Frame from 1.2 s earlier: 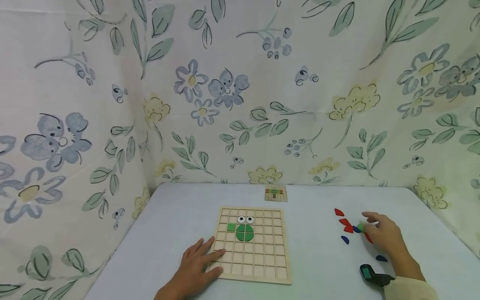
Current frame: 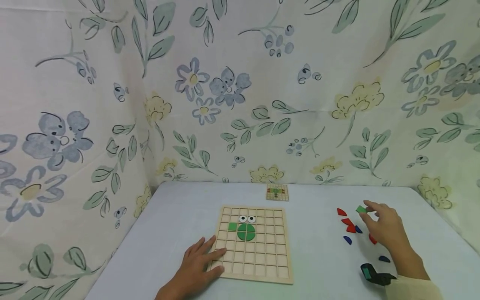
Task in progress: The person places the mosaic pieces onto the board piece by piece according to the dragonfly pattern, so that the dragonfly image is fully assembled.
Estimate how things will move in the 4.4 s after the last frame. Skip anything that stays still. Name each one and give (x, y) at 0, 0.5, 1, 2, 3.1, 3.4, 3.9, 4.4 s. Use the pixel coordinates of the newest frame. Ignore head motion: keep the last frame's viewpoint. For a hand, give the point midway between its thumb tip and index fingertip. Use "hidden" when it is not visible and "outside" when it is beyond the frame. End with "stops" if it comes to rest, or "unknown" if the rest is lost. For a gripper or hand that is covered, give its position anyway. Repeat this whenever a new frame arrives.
green square tile: (361, 210) (345, 201) (308, 203) (243, 219) (231, 233) stops
right hand: (365, 211) (346, 202) (307, 205) (242, 220) (228, 233) (228, 235) (231, 224) (263, 212)

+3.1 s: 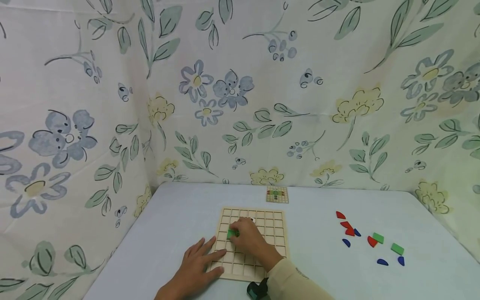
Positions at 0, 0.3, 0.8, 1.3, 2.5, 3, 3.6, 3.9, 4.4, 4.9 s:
red quarter-circle tile: (341, 215) (341, 215) (341, 215) (341, 215) (341, 215) (341, 215) (339, 214) (339, 215) (338, 210) (320, 200)
right hand: (228, 234) (228, 236) (231, 225) (264, 213) (337, 195) (341, 206) (341, 218) (342, 217) (341, 214) (321, 201)

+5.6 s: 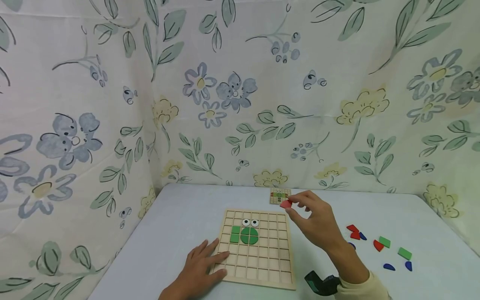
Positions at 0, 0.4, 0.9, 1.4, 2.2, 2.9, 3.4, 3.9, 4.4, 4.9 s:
red quarter-circle tile: (286, 204) (259, 210) (238, 217) (229, 222) (227, 228) stops
right hand: (287, 207) (259, 213) (237, 219) (229, 223) (226, 228) (225, 220) (243, 210) (280, 212) (327, 207) (348, 206)

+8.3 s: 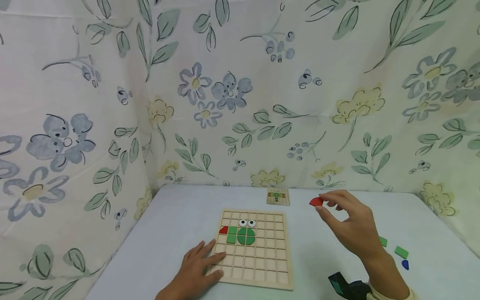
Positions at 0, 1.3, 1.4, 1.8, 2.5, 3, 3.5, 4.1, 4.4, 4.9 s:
red quarter-circle tile: (316, 202) (227, 227) (226, 228) (221, 233) (220, 239) stops
right hand: (318, 205) (226, 227) (225, 229) (221, 234) (219, 239) (219, 239) (221, 234) (270, 222) (306, 218) (358, 210)

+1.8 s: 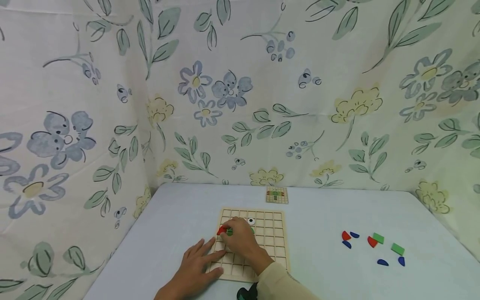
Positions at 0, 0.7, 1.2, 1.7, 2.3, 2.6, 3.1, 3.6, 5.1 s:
right hand: (221, 232) (219, 237) (218, 237) (221, 232) (270, 219) (306, 216) (357, 208) (378, 214) (381, 238)

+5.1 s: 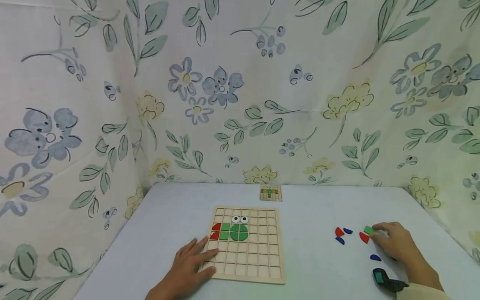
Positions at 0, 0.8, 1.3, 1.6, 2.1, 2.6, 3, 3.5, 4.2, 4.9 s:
green square tile: (370, 230) (352, 204) (311, 202) (289, 204) (261, 214) (254, 224) (254, 227) stops
right hand: (374, 234) (357, 207) (314, 206) (291, 207) (262, 216) (255, 225) (254, 229) (258, 221) (311, 221) (374, 218)

